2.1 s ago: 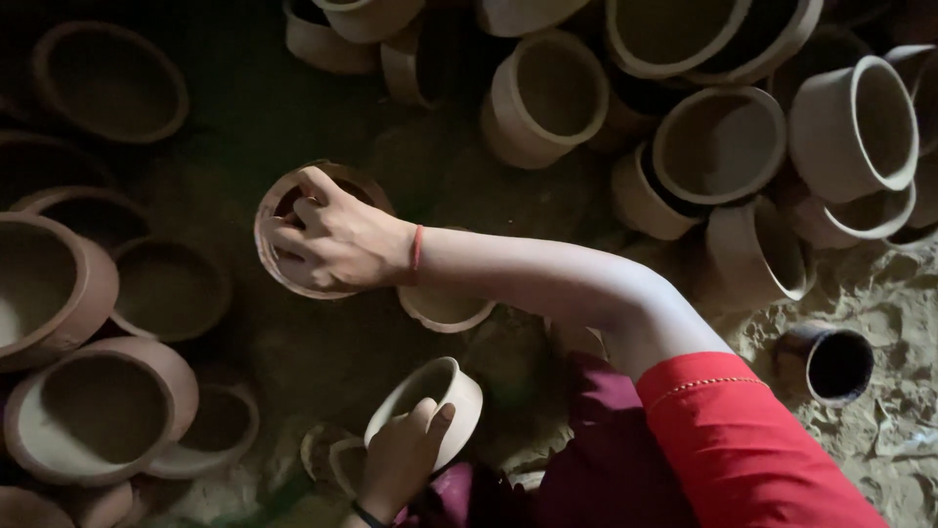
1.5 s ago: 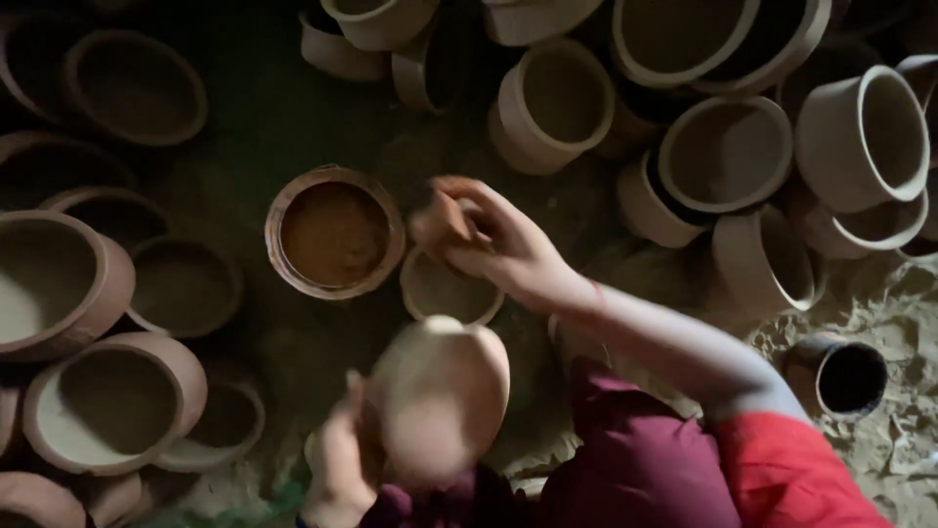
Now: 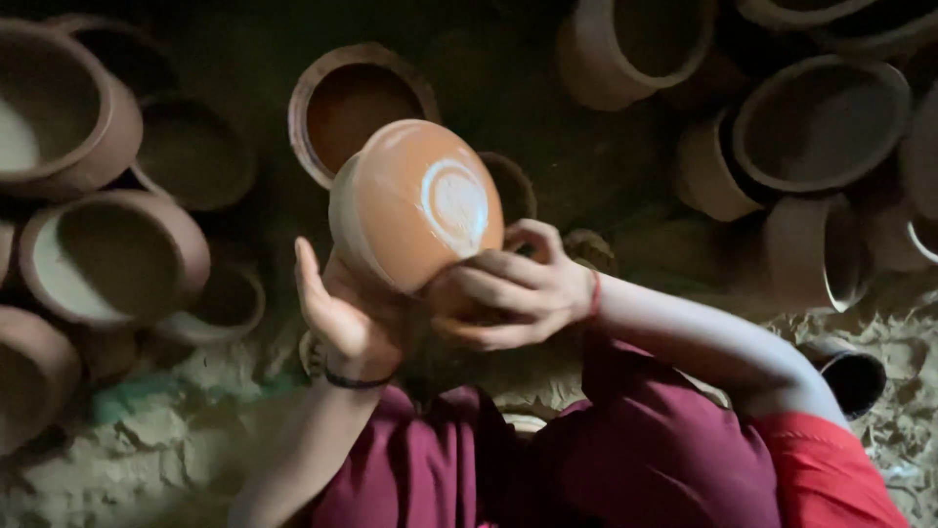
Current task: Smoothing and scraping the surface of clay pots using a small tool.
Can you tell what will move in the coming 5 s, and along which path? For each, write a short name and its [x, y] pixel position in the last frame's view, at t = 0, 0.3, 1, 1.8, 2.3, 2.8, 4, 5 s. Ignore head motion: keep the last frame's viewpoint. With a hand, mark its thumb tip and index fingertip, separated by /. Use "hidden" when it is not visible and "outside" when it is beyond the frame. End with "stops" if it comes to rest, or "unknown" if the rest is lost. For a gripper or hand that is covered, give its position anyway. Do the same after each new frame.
small clay-stained sponge: [457, 298] [500, 143] [477, 283] [512, 213] [415, 190] [437, 288] [439, 330] [467, 322]
shallow clay pot: [416, 208] [415, 231] [430, 223] [403, 230] [427, 257] [430, 272] [446, 277] [468, 271]
left hand: [295, 246]/[376, 205] [307, 272]/[365, 232] [324, 240]/[380, 207] [315, 266]/[350, 231] [351, 253]/[395, 228] [363, 242]/[426, 238] [343, 260]/[452, 241] [399, 242]/[489, 242]
right hand: [472, 307]/[453, 301] [507, 164]/[490, 118] [495, 293]/[476, 285] [519, 233]/[516, 220] [444, 248]/[399, 230] [478, 335]/[431, 317] [465, 368]/[430, 361] [496, 344]/[467, 332]

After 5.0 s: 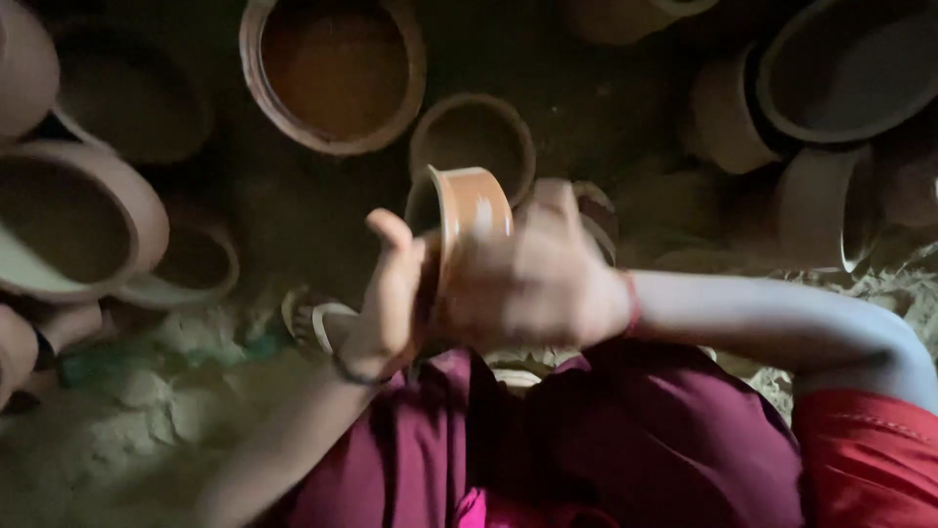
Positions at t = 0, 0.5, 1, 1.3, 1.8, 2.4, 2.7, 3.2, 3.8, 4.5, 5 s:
small clay-stained sponge: [462, 301] [470, 296] [472, 311] [513, 183] [505, 203] [459, 316] [518, 180] [616, 122] [487, 101] [413, 148] [508, 254]
shallow clay pot: [462, 242] [467, 248] [480, 241] [488, 274] [486, 279] [479, 242] [492, 284] [480, 198] [483, 170] stops
left hand: [385, 209]/[485, 210] [392, 194]/[500, 219] [388, 192]/[505, 215] [387, 187]/[515, 201] [403, 209]/[501, 221] [375, 212]/[492, 216] [364, 262]/[478, 267] [451, 188]/[514, 179] [554, 342]/[561, 321] [510, 354]/[504, 343] [453, 257]/[455, 234]
right hand: [493, 325]/[461, 313] [495, 333]/[475, 324] [515, 341]/[481, 341] [523, 203]/[487, 182] [543, 233]/[493, 224] [496, 350]/[468, 349] [519, 185]/[499, 174] [634, 128]/[618, 99] [492, 128]/[490, 89] [440, 144]/[406, 162] [536, 261]/[516, 222]

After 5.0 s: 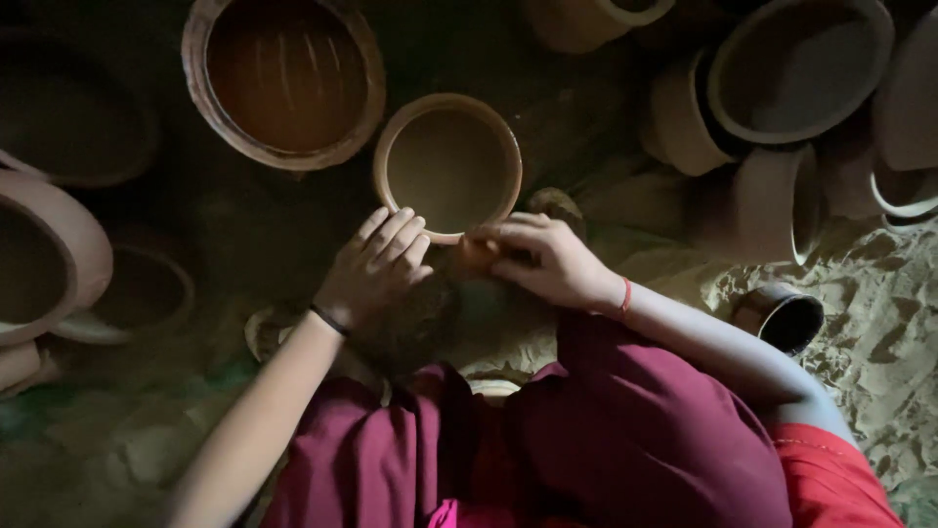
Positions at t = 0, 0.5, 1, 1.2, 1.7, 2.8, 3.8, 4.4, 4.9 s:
small clay-stained sponge: [478, 254] [565, 181] [633, 163] [605, 162] [605, 152] [656, 141] [723, 151] [164, 54] [209, 86]
shallow clay pot: [447, 169] [447, 174] outside outside outside hidden hidden outside outside
left hand: [421, 258]/[422, 234] [424, 243]/[437, 228] [47, 480]/[77, 482] outside outside [589, 38]/outside unknown
right hand: [506, 261]/[484, 221] [587, 200]/[584, 151] [649, 189]/[640, 135] [623, 188]/[613, 128] [618, 186]/[619, 134] [672, 160]/[678, 116] [716, 172]/[724, 114] [217, 107]/[129, 40] [251, 120]/[209, 74]

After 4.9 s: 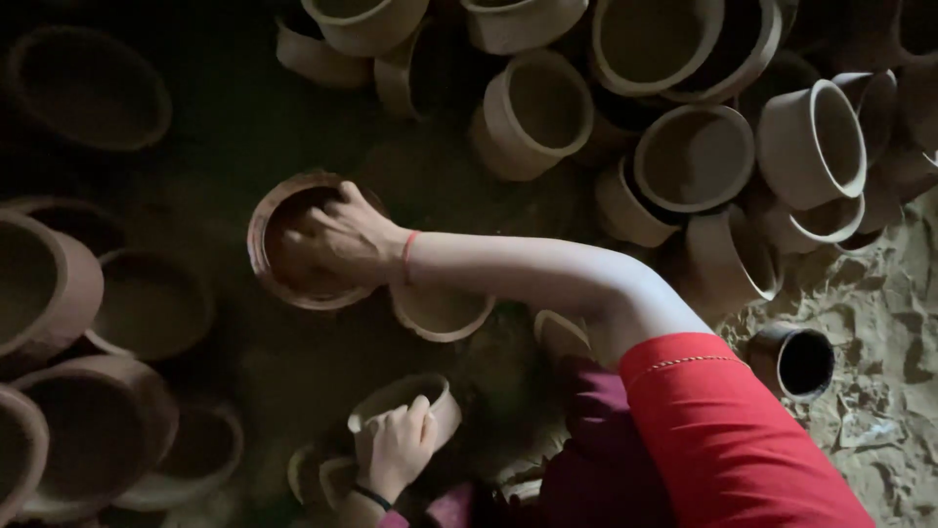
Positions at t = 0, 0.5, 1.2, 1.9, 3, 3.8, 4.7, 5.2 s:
small clay-stained sponge: [298, 246] [301, 255] [318, 258] [471, 223] [421, 239] [432, 249] [435, 361] [438, 365]
shallow clay pot: [406, 415] [402, 418] [404, 428] [376, 368] [397, 307] [367, 307] [328, 312] [369, 309]
left hand: [428, 412]/[420, 419] [424, 409]/[415, 413] [435, 426]/[416, 437] [274, 379]/[321, 359] [276, 344]/[342, 305] [235, 366]/[311, 309] [259, 365]/[291, 325] [278, 331]/[330, 290]
right hand: [325, 263]/[297, 239] [313, 268]/[284, 266] [328, 279]/[304, 256] [472, 262]/[456, 202] [445, 278]/[420, 254] [442, 263]/[425, 236] [447, 358]/[431, 391] [450, 383]/[434, 408]

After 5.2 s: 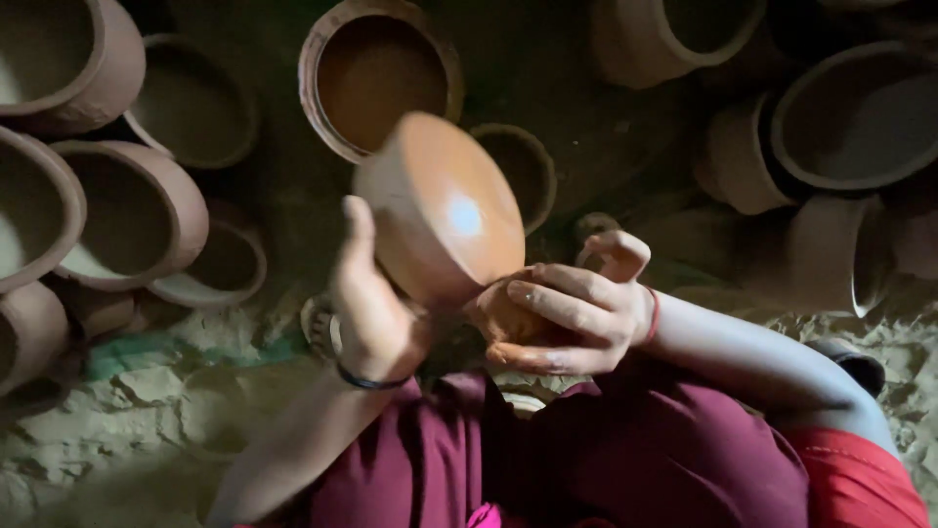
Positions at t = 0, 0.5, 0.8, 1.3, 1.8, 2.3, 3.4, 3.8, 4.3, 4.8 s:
small clay-stained sponge: [506, 308] [482, 317] [511, 185] [526, 181] [530, 213] [516, 231] [531, 182] [544, 173] [569, 162] [545, 203]
shallow clay pot: [440, 213] [482, 250] [508, 266] [513, 280] [516, 295] [502, 298] [513, 272] [532, 266] [538, 257] [516, 295]
left hand: [336, 209]/[401, 176] [395, 234]/[489, 221] [427, 238]/[516, 244] [435, 246]/[527, 259] [414, 261]/[516, 284] [405, 287]/[504, 296] [426, 266]/[509, 271] [436, 227]/[529, 242] [411, 233]/[510, 255] [398, 278]/[496, 302]
right hand: [511, 330]/[491, 358] [508, 332]/[471, 325] [537, 204]/[497, 178] [541, 216]/[514, 186] [545, 241]/[516, 214] [534, 276]/[506, 254] [541, 222]/[518, 193] [548, 210]/[522, 185] [568, 188]/[546, 164] [549, 222]/[526, 205]

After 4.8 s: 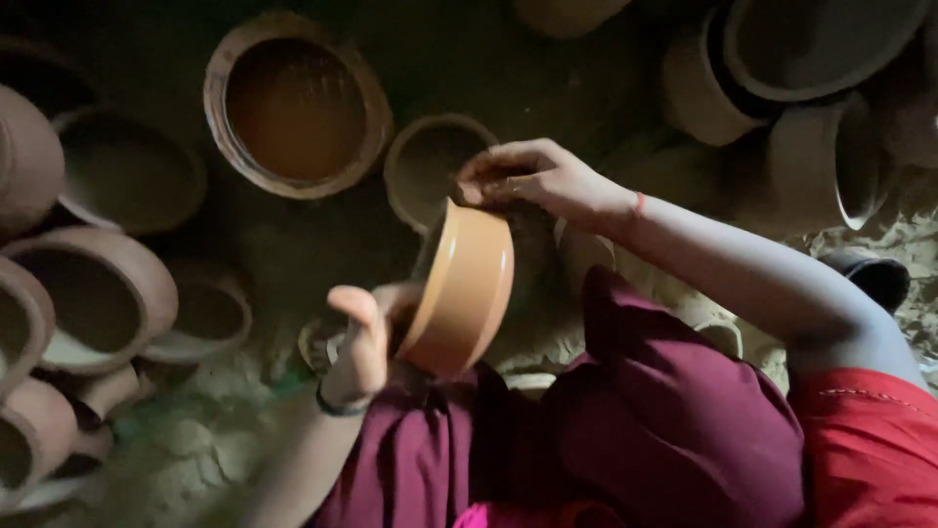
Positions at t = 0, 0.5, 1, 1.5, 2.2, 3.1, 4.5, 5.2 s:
small clay-stained sponge: [481, 185] [601, 113] [438, 104] [545, 139] [479, 260] [552, 150] [610, 118] [556, 141]
shallow clay pot: [457, 289] [450, 201] [430, 189] [430, 189] [430, 189] [427, 193] outside outside
left hand: [342, 298]/[458, 295] [405, 167]/[476, 156] [532, 352]/[532, 340] [490, 364]/[488, 356] [419, 286]/[406, 266] [419, 253]/[414, 245] unknown
right hand: [489, 202]/[463, 190] [623, 113]/[600, 80] [437, 125]/[435, 87] [560, 160]/[518, 156] [490, 274]/[474, 247] [577, 174]/[534, 165] [624, 139]/[610, 106] [574, 175]/[564, 104]

